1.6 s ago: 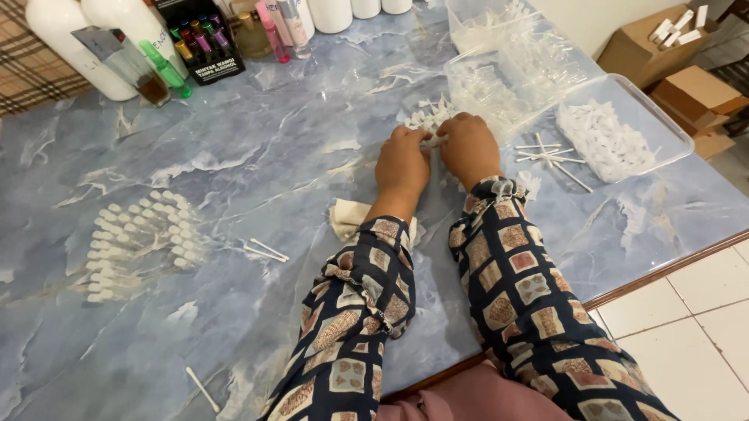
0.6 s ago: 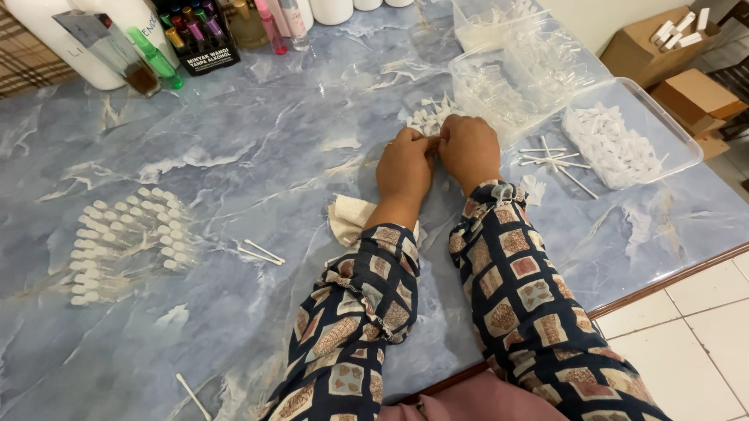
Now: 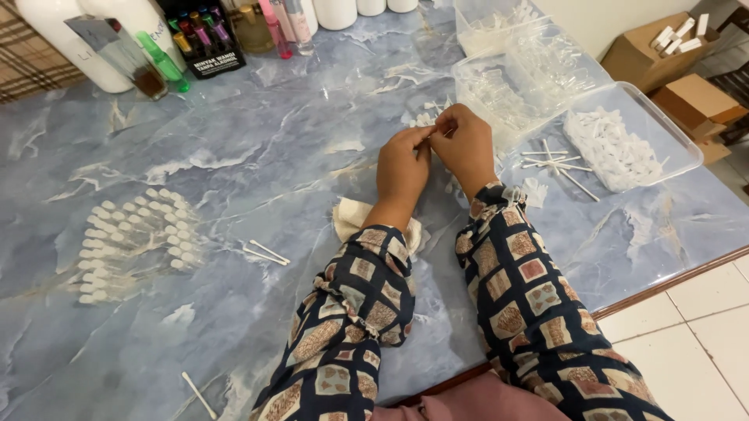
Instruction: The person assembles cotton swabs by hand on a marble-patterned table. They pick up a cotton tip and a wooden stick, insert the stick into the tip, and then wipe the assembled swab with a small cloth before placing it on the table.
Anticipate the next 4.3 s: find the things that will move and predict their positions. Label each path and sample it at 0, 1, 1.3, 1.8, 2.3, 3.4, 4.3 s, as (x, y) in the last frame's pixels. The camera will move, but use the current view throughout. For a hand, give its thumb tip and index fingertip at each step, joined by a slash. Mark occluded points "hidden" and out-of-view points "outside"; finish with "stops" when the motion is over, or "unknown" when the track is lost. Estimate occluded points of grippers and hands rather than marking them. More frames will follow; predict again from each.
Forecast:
small clear vial with white top: (433, 130) (352, 168) (353, 167) (355, 163) (354, 164) (354, 167) (346, 166)
left hand: (426, 139)/(435, 126) (343, 176)/(342, 154) (347, 177)/(344, 152) (355, 181)/(346, 152) (356, 171)/(353, 163) (354, 172)/(352, 170) (337, 165)/(339, 162)
right hand: (434, 133)/(438, 128) (367, 173)/(364, 153) (367, 174)/(364, 155) (368, 177)/(361, 158) (364, 179)/(356, 155) (357, 171)/(358, 147) (355, 169)/(358, 159)

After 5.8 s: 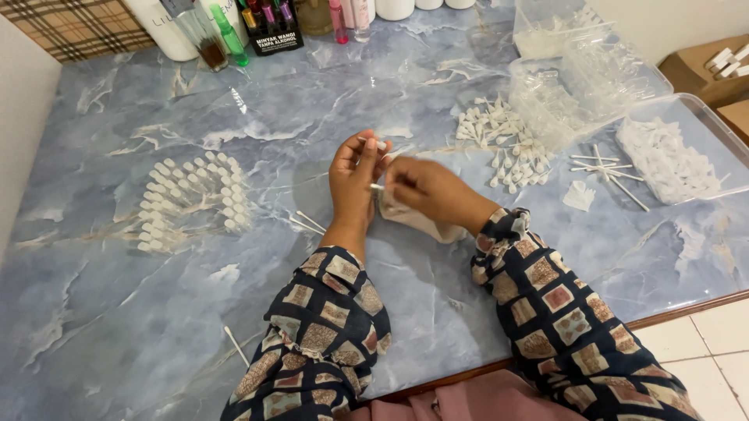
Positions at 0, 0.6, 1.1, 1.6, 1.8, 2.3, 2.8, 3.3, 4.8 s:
small clear vial with white top: (380, 145) (389, 145) (394, 146) (394, 147) (394, 148) (395, 149) (390, 148) (383, 145) (382, 139)
white cotton swab: (384, 188) (403, 151) (407, 149) (405, 151) (406, 152) (408, 151) (411, 157) (408, 188) (401, 203)
left hand: (371, 141)/(369, 133) (381, 142)/(382, 139) (388, 145)/(389, 139) (386, 144)/(390, 139) (386, 143)/(391, 136) (387, 143)/(391, 136) (381, 143)/(386, 135) (374, 140)/(379, 131) (388, 145)/(384, 132)
right hand: (391, 192)/(388, 187) (415, 153)/(412, 149) (414, 150)/(411, 147) (416, 150)/(413, 147) (417, 154)/(412, 152) (418, 154)/(413, 154) (418, 158)/(417, 156) (419, 188)/(417, 183) (406, 206)/(408, 198)

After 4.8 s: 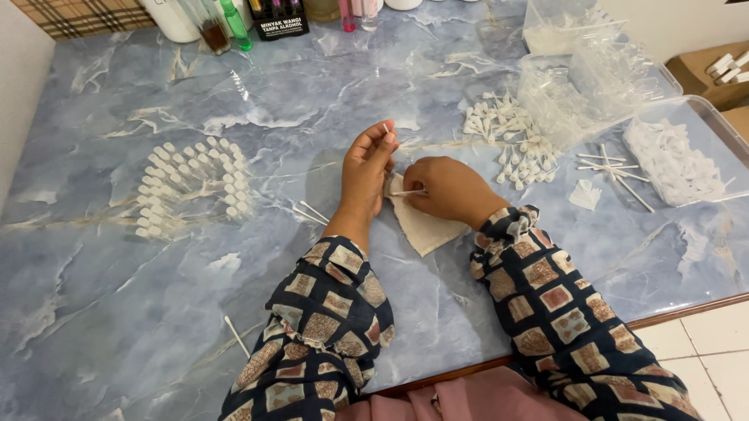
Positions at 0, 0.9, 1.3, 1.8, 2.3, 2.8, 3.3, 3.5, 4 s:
small clear vial with white top: (386, 129) (388, 128) (390, 134) (402, 134) (413, 134) (426, 134) (426, 134) (423, 129) (422, 140)
small cream cloth: (424, 219) (422, 219) (419, 213) (425, 169) (420, 172) (426, 175) (425, 175) (423, 176) (424, 184)
white cotton swab: (408, 193) (407, 207) (408, 221) stops
left hand: (392, 135)/(388, 122) (393, 135)/(389, 123) (393, 138)/(391, 127) (414, 142)/(412, 133) (413, 144)/(409, 132) (422, 149)/(418, 135) (420, 156)/(415, 134) (413, 150)/(406, 130) (423, 155)/(418, 130)
right hand: (409, 198)/(411, 190) (415, 214)/(413, 203) (413, 187)/(412, 182) (440, 133)/(440, 127) (425, 146)/(424, 140) (426, 142)/(431, 140) (426, 141)/(432, 140) (425, 137)/(428, 137) (422, 147)/(430, 139)

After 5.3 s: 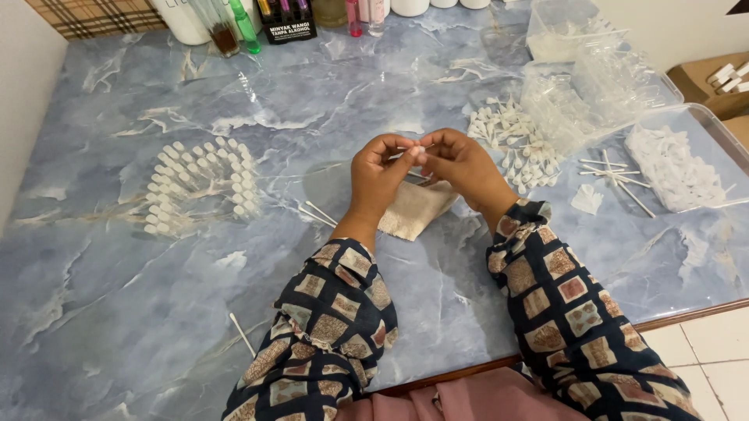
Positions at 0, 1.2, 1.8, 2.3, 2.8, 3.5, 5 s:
small clear vial with white top: (418, 149) (421, 149) (421, 155) (420, 142) (427, 142) (420, 138) (423, 133)
left hand: (418, 148)/(412, 141) (417, 174)/(417, 154) (423, 167)/(420, 155) (424, 154)/(420, 136) (430, 153)/(433, 137) (417, 149)/(401, 124) (422, 151)/(421, 134)
right hand: (418, 160)/(420, 144) (431, 151)/(426, 143) (429, 151)/(418, 146) (429, 165)/(417, 131) (421, 155)/(424, 127) (434, 142)/(433, 127) (424, 158)/(423, 115)

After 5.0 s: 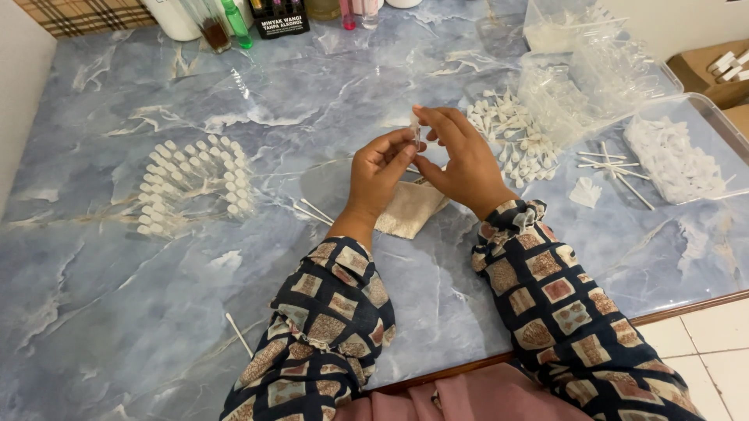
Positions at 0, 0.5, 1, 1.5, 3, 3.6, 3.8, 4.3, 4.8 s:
small clear vial with white top: (417, 127) (425, 123) (418, 128) (418, 129) (238, 229) stops
left hand: (416, 147)/(415, 129) (408, 142)/(416, 133) (413, 143)/(407, 126) (412, 145)/(406, 129) (232, 246)/(227, 228) (228, 247)/(208, 208) stops
right hand: (418, 153)/(415, 109) (418, 145)/(432, 106) (420, 146)/(427, 111) (420, 139)/(426, 121) (246, 235)/(246, 230) (249, 235)/(251, 230) stops

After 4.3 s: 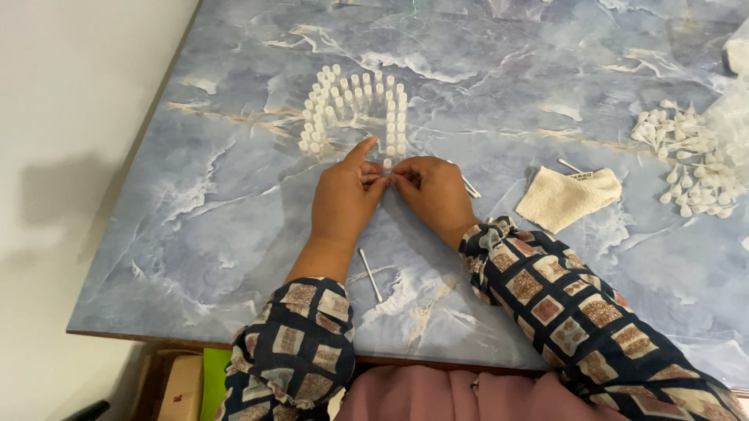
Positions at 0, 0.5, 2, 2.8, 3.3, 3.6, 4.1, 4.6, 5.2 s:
small cream cloth: (566, 196) (566, 196) (573, 182) (574, 183) (578, 181) (580, 182) (605, 192) hidden hidden
left hand: (383, 182)/(373, 140) (381, 183)/(372, 141) (585, 176)/(585, 154) (585, 179)/(587, 155) (586, 179)/(586, 155) (587, 179)/(588, 156) (621, 166)/(627, 133) outside outside
right hand: (397, 177)/(396, 173) (397, 177)/(396, 173) (570, 179)/(575, 165) (568, 185)/(574, 167) (570, 184)/(578, 168) (570, 185)/(577, 167) (616, 154)/(627, 127) outside outside

